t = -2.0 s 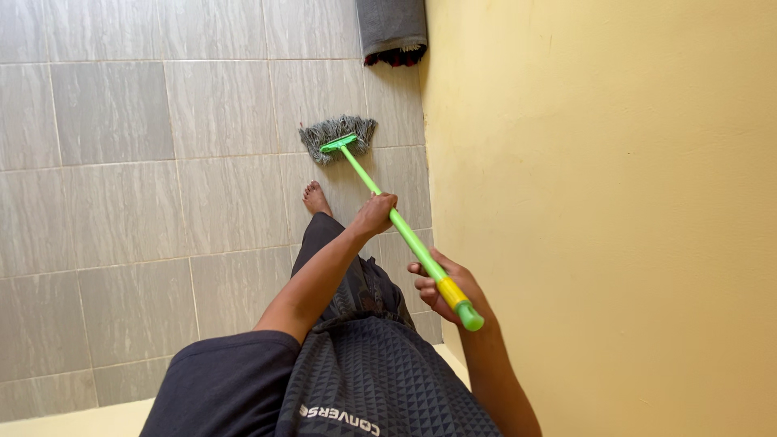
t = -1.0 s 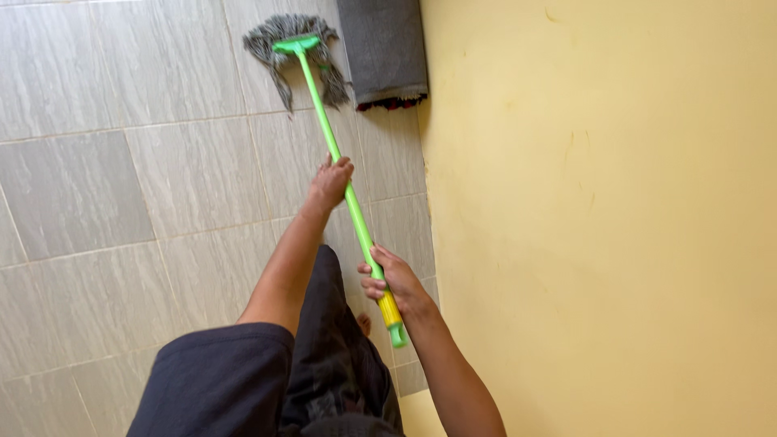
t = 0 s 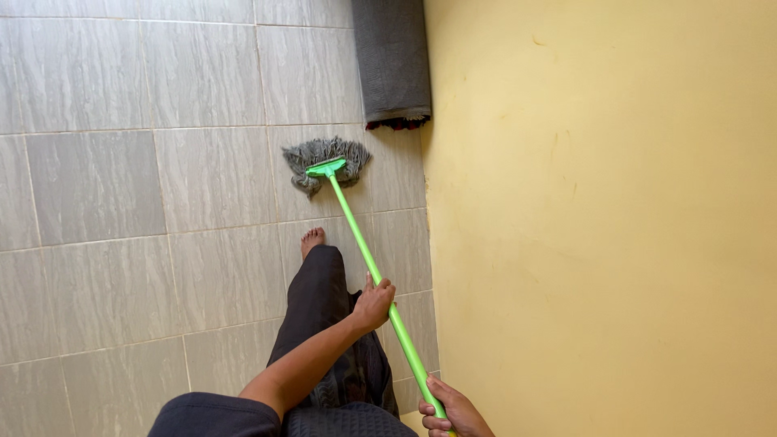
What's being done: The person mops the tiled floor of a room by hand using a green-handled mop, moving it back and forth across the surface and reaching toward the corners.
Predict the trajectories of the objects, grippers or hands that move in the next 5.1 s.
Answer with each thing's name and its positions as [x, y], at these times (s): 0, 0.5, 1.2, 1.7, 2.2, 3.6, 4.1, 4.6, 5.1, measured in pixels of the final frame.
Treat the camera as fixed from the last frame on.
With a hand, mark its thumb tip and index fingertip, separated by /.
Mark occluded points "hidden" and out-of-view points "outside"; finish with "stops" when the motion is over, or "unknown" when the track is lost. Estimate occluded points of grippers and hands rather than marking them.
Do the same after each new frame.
green-handled string mop: [368, 261] [344, 227] [285, 66] [341, 191] [352, 194] [337, 137] [349, 196] [325, 118] [312, 54]
left hand: [392, 304]/[387, 295] [369, 255]/[360, 242] [306, 107]/[299, 94] [378, 264]/[366, 238] [387, 251]/[378, 239] [369, 179]/[359, 172] [379, 244]/[372, 243] [344, 154]/[341, 153] [330, 103]/[321, 89]
right hand: [429, 378]/[422, 381] [391, 311]/[384, 309] [318, 132]/[311, 138] [401, 302]/[389, 305] [416, 303]/[405, 307] [386, 206]/[367, 210] [407, 310]/[387, 308] [351, 187]/[336, 190] [336, 134]/[319, 134]

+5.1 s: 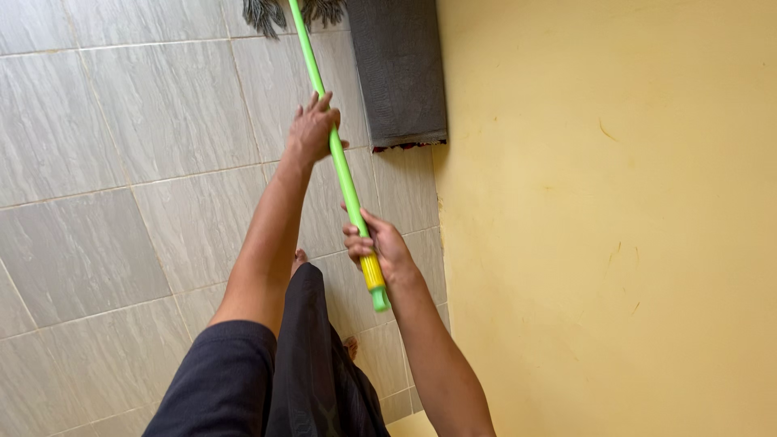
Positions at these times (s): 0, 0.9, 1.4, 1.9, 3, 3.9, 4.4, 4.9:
green-handled string mop: [323, 102] [406, 372] [393, 343] [385, 324] [375, 307] [393, 376] [344, 255] [324, 249]
left hand: [344, 146]/[333, 129] [424, 411]/[410, 388] [397, 359]/[392, 345] [392, 357]/[385, 336] [370, 326]/[376, 317] [410, 410]/[402, 390] [376, 287]/[363, 258] [368, 299]/[348, 266]
right hand: [363, 211]/[342, 210] outside outside outside [394, 421]/[384, 406] outside [387, 347]/[380, 343] [377, 362]/[369, 353]

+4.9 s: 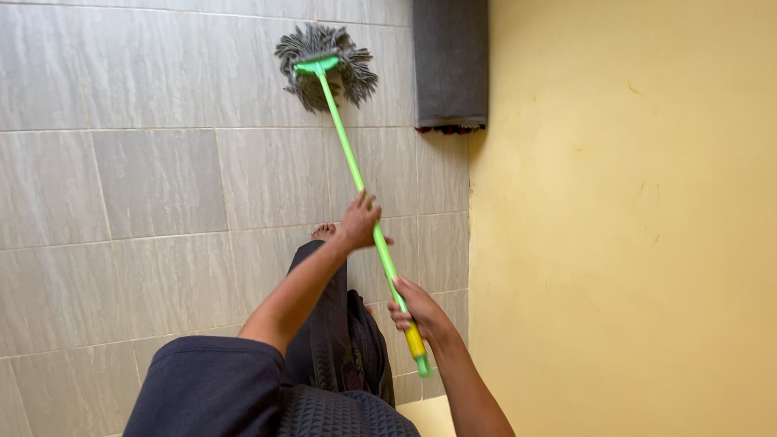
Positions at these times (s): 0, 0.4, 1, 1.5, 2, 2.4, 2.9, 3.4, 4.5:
green-handled string mop: [358, 180] [358, 250] [312, 301] [228, 237] [267, 288] [253, 259] [176, 143] [150, 89] [205, 98]
left hand: [389, 243]/[375, 212] [399, 315]/[379, 284] [357, 361]/[341, 334] [271, 274]/[262, 254] [322, 344]/[312, 328] [302, 294]/[294, 280] [216, 192]/[215, 181] [201, 157]/[194, 122] [257, 164]/[243, 123]
right hand: [396, 279]/[387, 276] [406, 365]/[399, 365] [364, 420]/[357, 425] [267, 320]/[264, 324] [326, 412]/[323, 411] [294, 356]/[291, 358] [187, 238]/[186, 243] [166, 177]/[163, 183] [253, 197]/[250, 197]

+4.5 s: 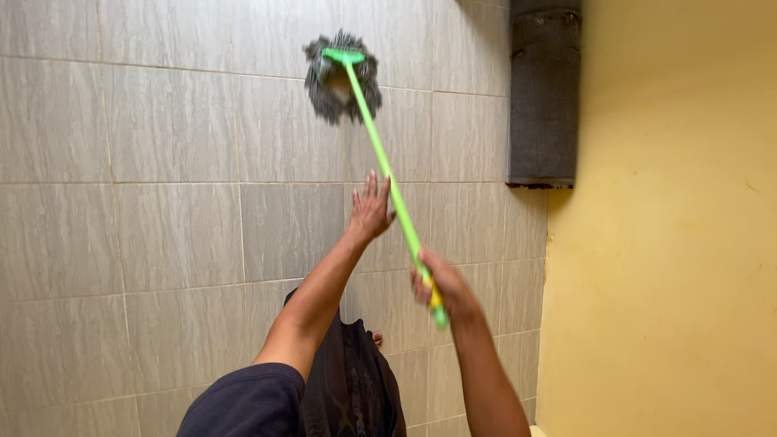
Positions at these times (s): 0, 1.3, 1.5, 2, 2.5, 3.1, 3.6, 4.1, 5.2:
green-handled string mop: [382, 161] [395, 275] [400, 319] [403, 351] [392, 310] [386, 304] [389, 299] [389, 309] outside
left hand: [393, 211]/[386, 174] [394, 324]/[399, 278] [418, 366]/[419, 344] [413, 365]/[413, 353] [396, 330]/[398, 300] [385, 332]/[390, 300] [388, 331]/[381, 303] [388, 338]/[383, 314] outside
right hand: [424, 254]/[416, 252] [456, 399]/[448, 400] outside outside [419, 388]/[405, 388] [410, 362]/[405, 371] [386, 375]/[377, 371] [391, 393]/[380, 384] outside

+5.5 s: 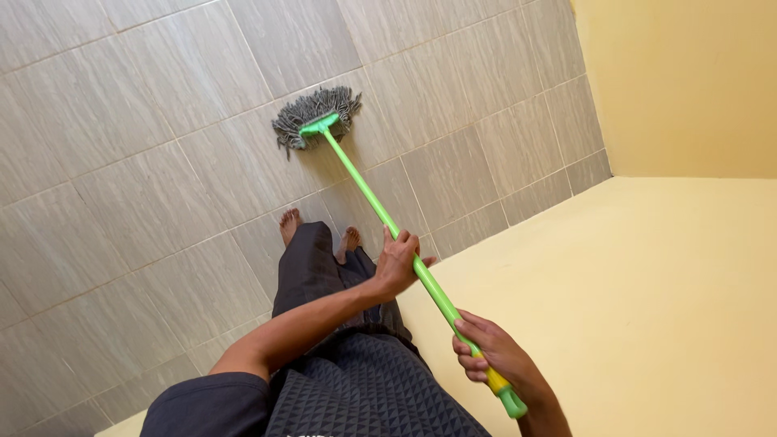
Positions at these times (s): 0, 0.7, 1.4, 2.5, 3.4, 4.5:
green-handled string mop: [388, 222] [325, 125] [390, 236] [323, 202] [249, 62] [382, 179]
left hand: [431, 261]/[413, 256] [347, 176]/[339, 160] [428, 291]/[412, 279] [381, 269]/[365, 248] [305, 160]/[275, 114] [413, 211]/[413, 195]
right hand: [458, 321]/[443, 312] [347, 206]/[342, 212] [447, 332]/[444, 341] [378, 319]/[374, 317] [304, 110]/[297, 120] [472, 268]/[461, 263]

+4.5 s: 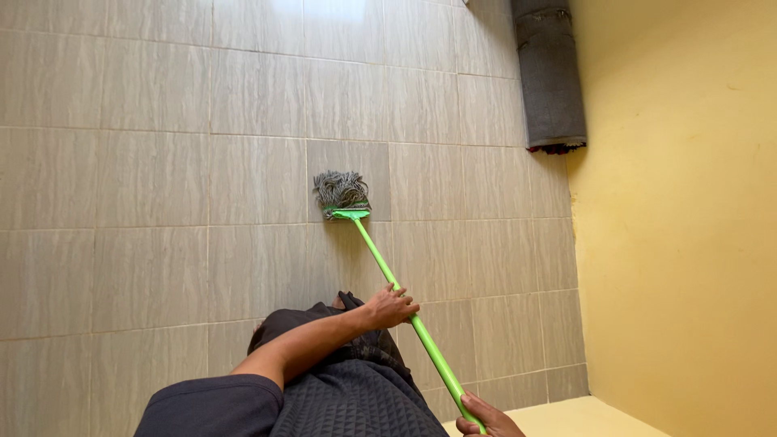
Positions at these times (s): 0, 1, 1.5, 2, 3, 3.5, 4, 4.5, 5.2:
green-handled string mop: [396, 286] [350, 202] [360, 263] [339, 246] [309, 24] [308, 83] [320, 229] [321, 259] [312, 271]
left hand: [411, 323]/[414, 308] [345, 261]/[336, 222] [375, 285]/[378, 275] [349, 269]/[354, 258] [196, 349]/[175, 334] [238, 259]/[228, 243] [359, 253]/[352, 252] [359, 270]/[353, 272] [359, 271]/[353, 275]
right hand: [466, 392]/[453, 385] [395, 259]/[396, 271] [422, 369]/[417, 356] [392, 353]/[387, 343] [329, 67]/[331, 79] [355, 155]/[346, 163] [389, 322]/[377, 328] [406, 351]/[402, 349] [423, 325]/[420, 319]

